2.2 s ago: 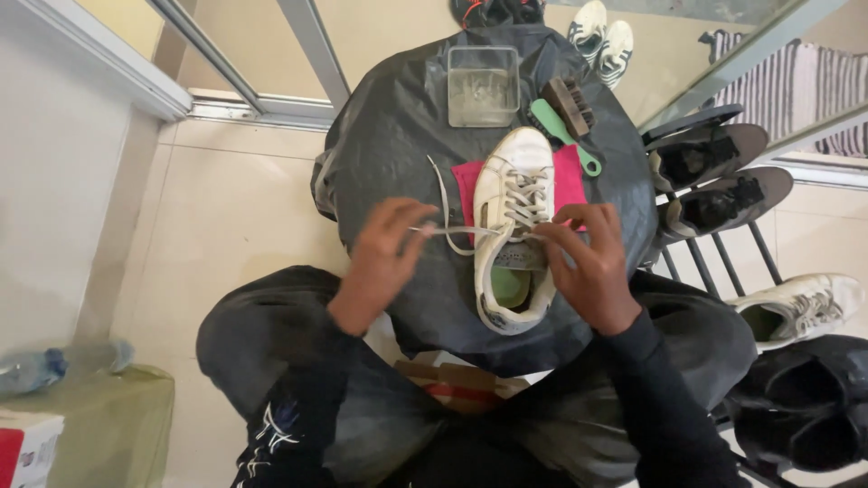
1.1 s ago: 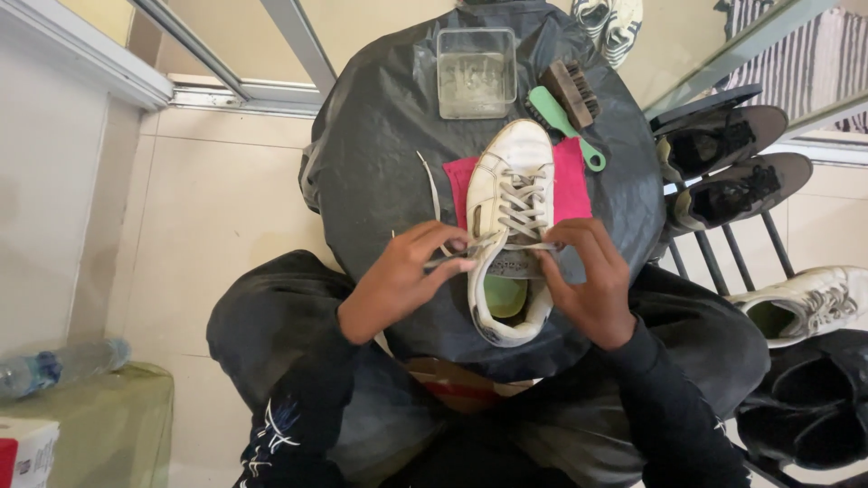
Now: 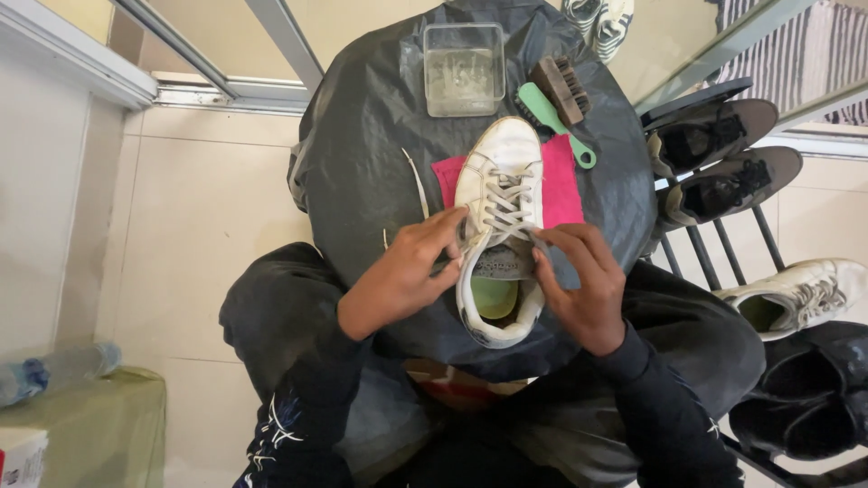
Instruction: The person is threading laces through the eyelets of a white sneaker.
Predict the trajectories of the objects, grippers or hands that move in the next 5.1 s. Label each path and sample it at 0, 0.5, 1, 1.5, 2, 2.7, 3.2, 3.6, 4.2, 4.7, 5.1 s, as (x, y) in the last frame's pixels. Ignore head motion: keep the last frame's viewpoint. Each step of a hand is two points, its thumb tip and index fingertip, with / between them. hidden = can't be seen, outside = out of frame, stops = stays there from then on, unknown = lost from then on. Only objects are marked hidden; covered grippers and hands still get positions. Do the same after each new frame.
off-white shoelace: (505, 224) (507, 224) (509, 225) (508, 226) (508, 223) (505, 222) (515, 224) (524, 211) (517, 216) (514, 214) (512, 210)
left hand: (463, 261)/(476, 223) (453, 250)/(476, 246) (430, 256)/(480, 239) (456, 241)/(480, 216) (478, 224)/(491, 209) (485, 213)/(479, 196) (513, 213)/(501, 202) (523, 224)/(516, 210) (503, 224)/(517, 213) (478, 213)/(485, 203) (453, 195)/(460, 184)
right hand: (538, 243)/(537, 230) (549, 242)/(543, 228) (551, 243)/(540, 230) (541, 247)/(541, 230) (537, 248)/(536, 231) (533, 247)/(531, 228) (531, 243)/(537, 219) (521, 223)/(530, 212) (550, 222)/(555, 210) (581, 218)/(577, 211) (590, 214)/(597, 210)

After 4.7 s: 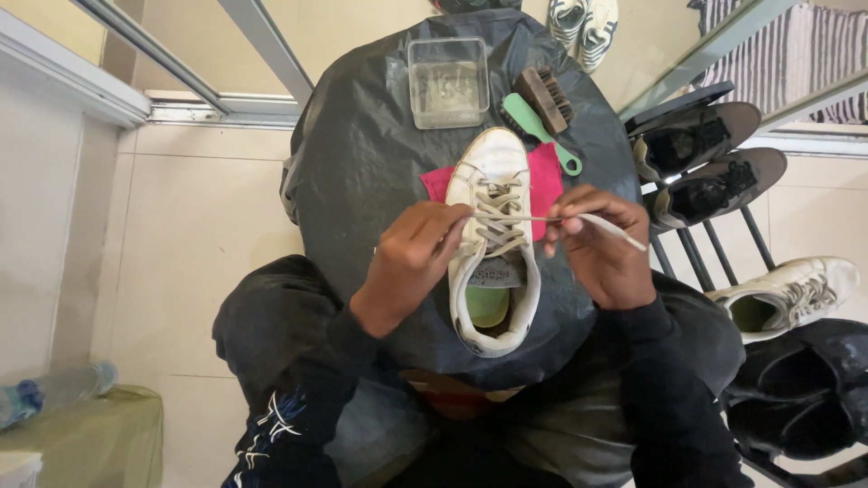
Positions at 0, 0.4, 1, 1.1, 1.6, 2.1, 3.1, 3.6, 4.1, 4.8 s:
left hand: (465, 221)/(471, 212) (440, 204)/(446, 194) (508, 266)/(522, 255) (512, 271)/(520, 259) (516, 275)/(520, 260) (508, 267)/(508, 259) (516, 264)/(518, 261) (520, 262)/(521, 261) (521, 261)/(521, 259) (519, 259)/(512, 261)
right hand: (566, 224)/(563, 217) (575, 219)/(581, 215) (516, 267)/(514, 270) (515, 272)/(513, 274) (518, 266)/(519, 270) (539, 259)/(536, 244) (538, 252)/(528, 248) (538, 260)/(531, 251) (537, 256)/(529, 254) (552, 253)/(551, 258)

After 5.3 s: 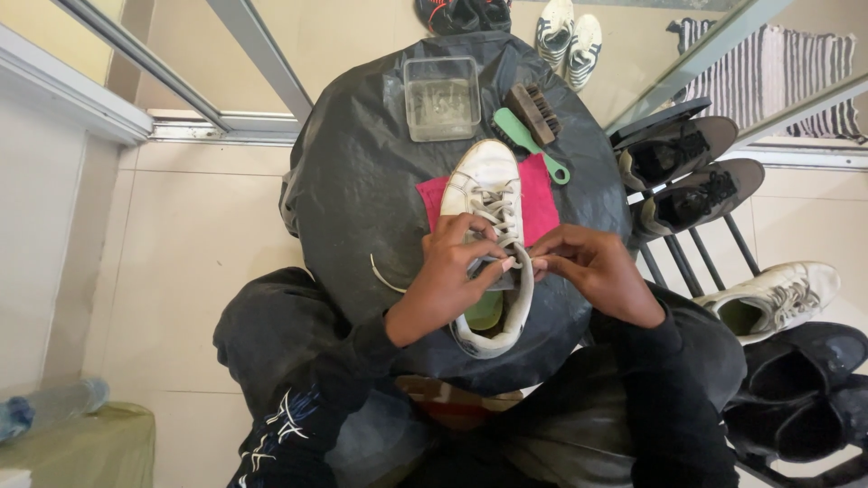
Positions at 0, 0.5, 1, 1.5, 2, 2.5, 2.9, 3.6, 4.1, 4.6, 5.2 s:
off-white shoelace: (500, 229) (505, 234) (495, 210) (496, 212) (514, 253) (497, 213) (512, 256) (503, 241) (503, 242) (495, 240) (493, 236)
left hand: (506, 263)/(502, 265) (503, 265)/(499, 265) (517, 273)/(509, 274) (514, 270)/(508, 274) (508, 267)/(499, 278) (508, 264)/(502, 279) (507, 266)/(499, 269) (499, 261)/(495, 258) (486, 257)/(489, 255) (472, 255)/(482, 245) (468, 277)/(471, 247)
right hand: (534, 261)/(529, 256) (559, 253)/(552, 257) (531, 264)/(528, 265) (563, 256)/(569, 269) (607, 232)/(602, 217) (534, 261)/(534, 257) (567, 248)/(568, 247) (530, 264)/(529, 262) (537, 262)/(536, 258) stops

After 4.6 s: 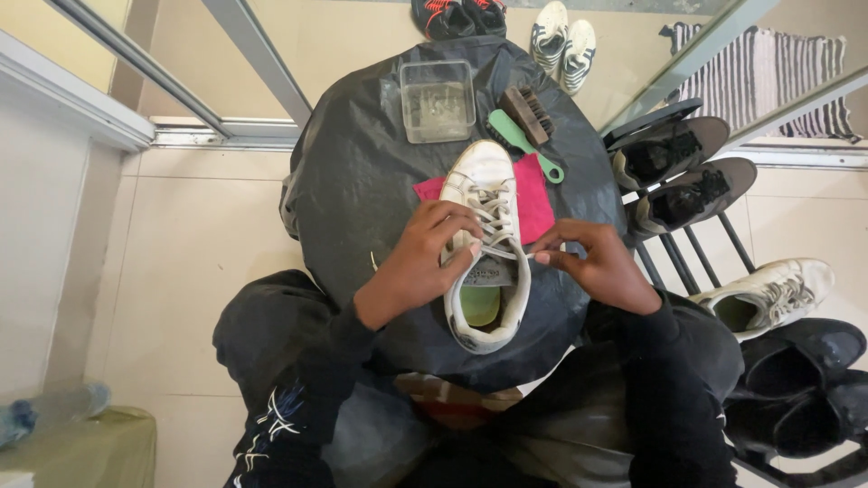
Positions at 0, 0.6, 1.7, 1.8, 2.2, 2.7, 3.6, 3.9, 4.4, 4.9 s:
white sneaker: (484, 245) (486, 246) (499, 176) (497, 180) (495, 205) (497, 260) (497, 258) (494, 259) (488, 261) (485, 262)
off-white shoelace: (494, 236) (491, 232) (504, 148) (502, 150) (500, 179) (501, 232) (495, 229) (494, 227) (491, 228) (486, 236)
left hand: (471, 251)/(481, 241) (467, 273)/(470, 243) (451, 158)/(446, 147) (443, 160)/(438, 153) (458, 189)/(450, 174) (490, 246)/(482, 206) (481, 231)/(502, 211) (476, 236)/(497, 221) (480, 257)/(501, 243) (459, 250)/(478, 232)
right hand: (533, 256)/(529, 254) (535, 251)/(531, 248) (533, 179)/(554, 153) (531, 185)/(555, 159) (530, 204)/(541, 176) (533, 221)/(522, 211) (485, 258)/(473, 207) (507, 242)/(480, 216) (481, 234)/(483, 217) (503, 254)/(483, 238)

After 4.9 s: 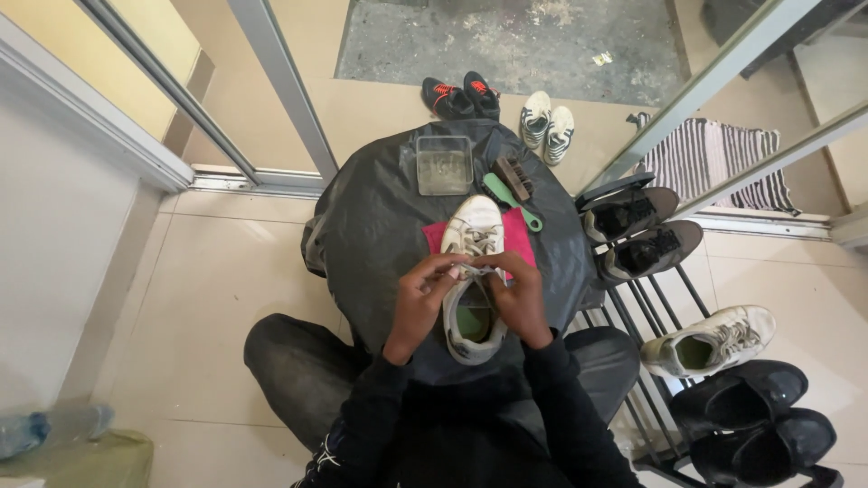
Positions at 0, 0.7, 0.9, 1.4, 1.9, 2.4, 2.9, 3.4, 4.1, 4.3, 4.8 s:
left hand: (455, 267)/(468, 255) (455, 269)/(470, 252) (455, 265)/(462, 256) (441, 273)/(446, 265) (444, 276)/(449, 258) (465, 265)/(483, 252) (469, 271)/(492, 245) (439, 261)/(449, 254) (414, 264)/(418, 249) (411, 266)/(416, 253) (454, 280)/(471, 269)
right hand: (487, 277)/(472, 263) (511, 258)/(499, 255) (520, 260)/(512, 258) (538, 262)/(535, 272) (514, 284)/(517, 265) (507, 271)/(491, 252) (482, 271)/(482, 270) (492, 272)/(491, 277) (537, 274)/(537, 279) (537, 272)/(530, 278) (504, 281)/(502, 268)

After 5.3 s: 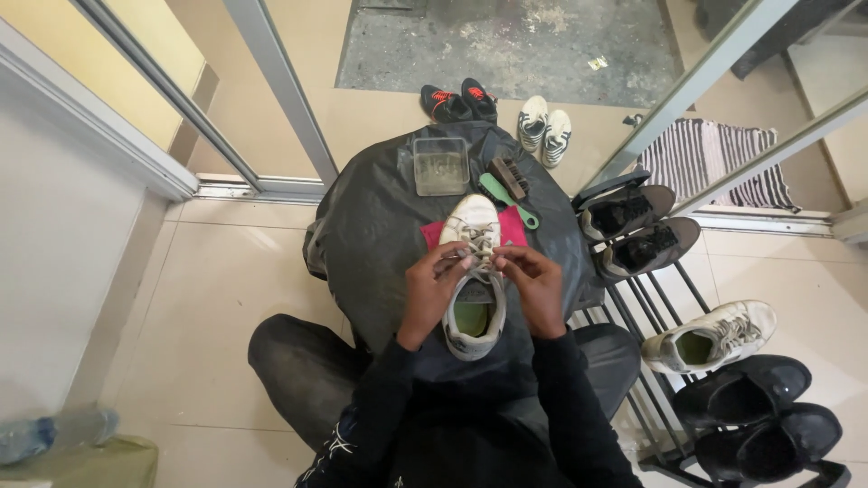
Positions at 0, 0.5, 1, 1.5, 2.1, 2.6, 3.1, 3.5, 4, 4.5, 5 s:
left hand: (467, 260)/(466, 242) (454, 262)/(448, 244) (464, 254)/(469, 249) (471, 254)/(481, 249) (467, 253)/(477, 247) (469, 255)/(475, 248) (469, 256)/(474, 245) (474, 257)/(476, 248) (471, 253)/(474, 246) (457, 251)/(460, 249) (484, 270)/(484, 229)

